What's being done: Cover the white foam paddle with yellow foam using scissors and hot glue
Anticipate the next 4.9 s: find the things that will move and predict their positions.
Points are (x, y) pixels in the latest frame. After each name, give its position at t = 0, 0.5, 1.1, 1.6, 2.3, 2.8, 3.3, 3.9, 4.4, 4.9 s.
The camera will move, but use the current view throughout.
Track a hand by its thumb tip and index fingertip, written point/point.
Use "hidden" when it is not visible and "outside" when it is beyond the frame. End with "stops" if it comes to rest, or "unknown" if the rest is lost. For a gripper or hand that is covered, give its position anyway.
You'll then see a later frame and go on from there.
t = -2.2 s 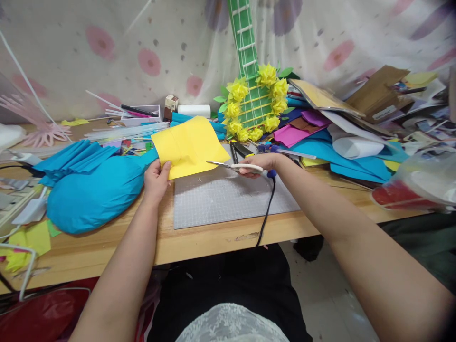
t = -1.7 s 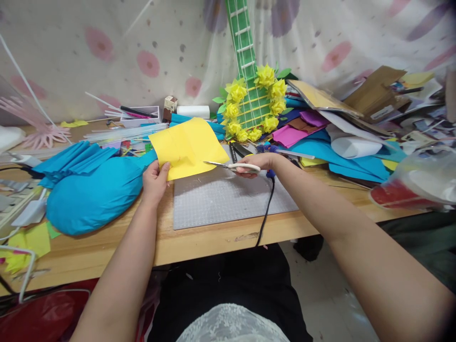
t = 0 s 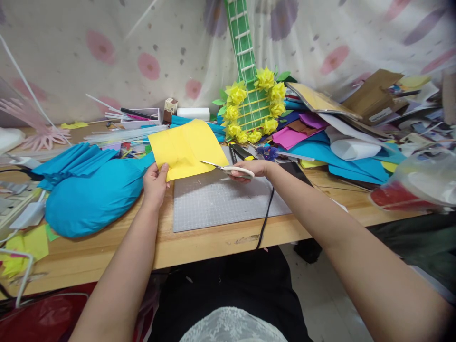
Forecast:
left hand: (169, 164)/(168, 166) (170, 164)/(169, 165) (172, 165)/(170, 165) (174, 166)/(173, 165) (176, 166)/(174, 165) (176, 165)/(174, 165) (175, 166)/(173, 166) (177, 166)/(174, 168) (182, 169)/(179, 170) (184, 170)/(182, 170)
right hand: (231, 175)/(239, 178) (230, 175)/(238, 178) (231, 177)/(237, 180) (227, 173)/(230, 180) (227, 174)/(231, 181) (228, 176)/(233, 180) (225, 176)/(231, 179) (224, 175)/(231, 179) (225, 170)/(227, 180) (220, 166)/(223, 178)

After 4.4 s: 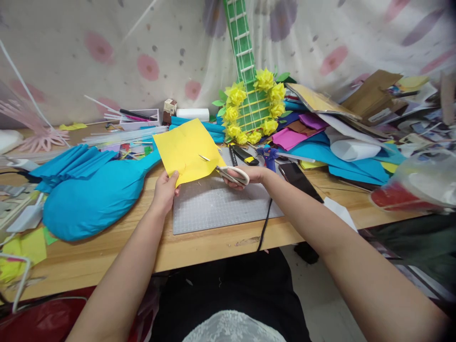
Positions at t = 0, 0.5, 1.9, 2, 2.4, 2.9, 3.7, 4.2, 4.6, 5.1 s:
left hand: (182, 170)/(178, 172) (184, 171)/(181, 172) (186, 176)/(184, 178) (186, 176)/(184, 179) (187, 177)/(184, 179) (187, 177)/(184, 179) (187, 177)/(186, 179) (193, 183)/(192, 183) stops
right hand: (225, 171)/(227, 182) (220, 167)/(223, 180) (218, 170)/(225, 181) (217, 170)/(225, 180) (218, 170)/(225, 180) (218, 170)/(225, 181) (217, 172)/(225, 182) (220, 166)/(228, 182) (215, 165)/(227, 181) (215, 166)/(228, 183)

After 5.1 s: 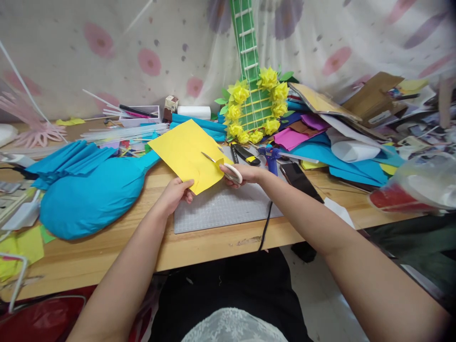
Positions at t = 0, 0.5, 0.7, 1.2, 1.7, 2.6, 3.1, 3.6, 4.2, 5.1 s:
yellow foam sheet: (190, 155) (190, 155) (190, 155) (190, 155) (189, 155) (191, 158) (191, 161) (198, 169) (192, 170) (183, 168)
white-handled scissors: (224, 166) (225, 167) (224, 166) (224, 167) (224, 167) (235, 172) (230, 167) (225, 166) (227, 171) (206, 166)
left hand: (195, 182)/(195, 185) (194, 182)/(196, 184) (194, 182)/(196, 184) (194, 182)/(196, 184) (195, 182)/(195, 186) (184, 175)/(182, 173) (190, 178)/(187, 176) (198, 190)/(199, 193) (156, 167)/(156, 164) (160, 171)/(144, 162)
right hand: (218, 165)/(230, 182) (216, 165)/(228, 180) (216, 166)/(228, 180) (216, 167)/(229, 181) (216, 168)/(228, 180) (230, 169)/(238, 185) (227, 162)/(238, 185) (221, 164)/(231, 181) (219, 170)/(239, 185) (199, 169)/(216, 177)

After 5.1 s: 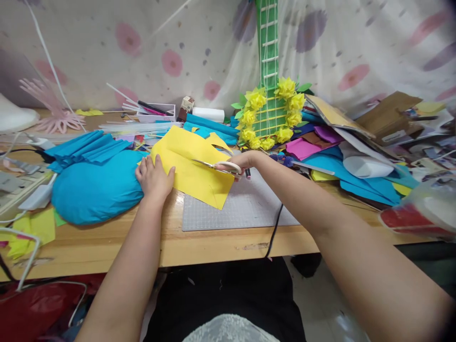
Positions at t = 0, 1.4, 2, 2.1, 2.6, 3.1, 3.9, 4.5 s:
yellow foam sheet: (194, 166) (207, 165) (207, 164) (207, 164) (208, 166) (208, 167) (214, 168) (213, 168)
white-handled scissors: (218, 166) (239, 170) (239, 171) (238, 171) (239, 170) (240, 170) (235, 167) (232, 167)
left hand: (172, 167)/(157, 156) (189, 174)/(185, 173) (198, 174)/(193, 176) (197, 174)/(193, 176) (197, 175)/(192, 177) (198, 176)/(193, 177) (201, 177)/(198, 179) (202, 177)/(197, 179)
right hand: (212, 168)/(227, 178) (236, 174)/(245, 186) (235, 175)/(239, 185) (235, 174)/(238, 185) (235, 174)/(237, 183) (236, 175)/(242, 182) (232, 171)/(226, 177) (229, 170)/(231, 179)

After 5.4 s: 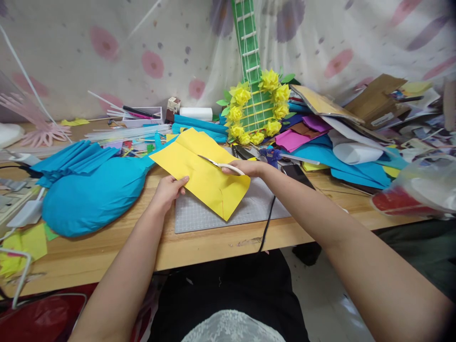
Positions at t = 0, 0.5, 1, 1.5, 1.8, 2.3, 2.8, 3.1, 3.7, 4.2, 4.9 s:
yellow foam sheet: (202, 172) (204, 172) (205, 170) (206, 173) (206, 175) (207, 175) (207, 176) (209, 178) (214, 183) stops
left hand: (193, 178)/(187, 180) (194, 178)/(189, 180) (195, 179)/(191, 182) (195, 179)/(191, 181) (195, 179)/(191, 180) (195, 179)/(191, 180) (196, 179)/(191, 181) (181, 172)/(179, 175) (190, 175)/(187, 177) stops

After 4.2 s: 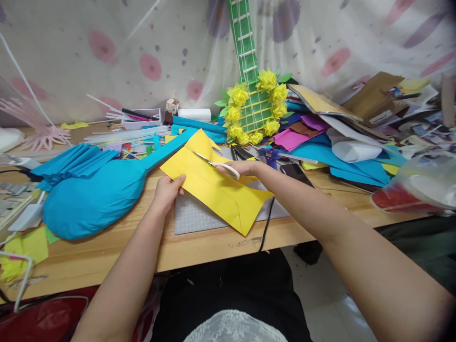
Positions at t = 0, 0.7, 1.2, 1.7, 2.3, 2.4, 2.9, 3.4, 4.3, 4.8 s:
white-handled scissors: (216, 165) (216, 165) (217, 166) (215, 162) (212, 160) (212, 161) (212, 162) (214, 163) (210, 158) (211, 159)
right hand: (214, 171)/(217, 176) (213, 172)/(220, 177) (214, 172)/(222, 176) (212, 168)/(219, 174) (209, 167)/(216, 172) (209, 167)/(216, 172) (209, 170)/(215, 175) (210, 169)/(218, 175) (205, 161)/(217, 168) (206, 162)/(217, 168)

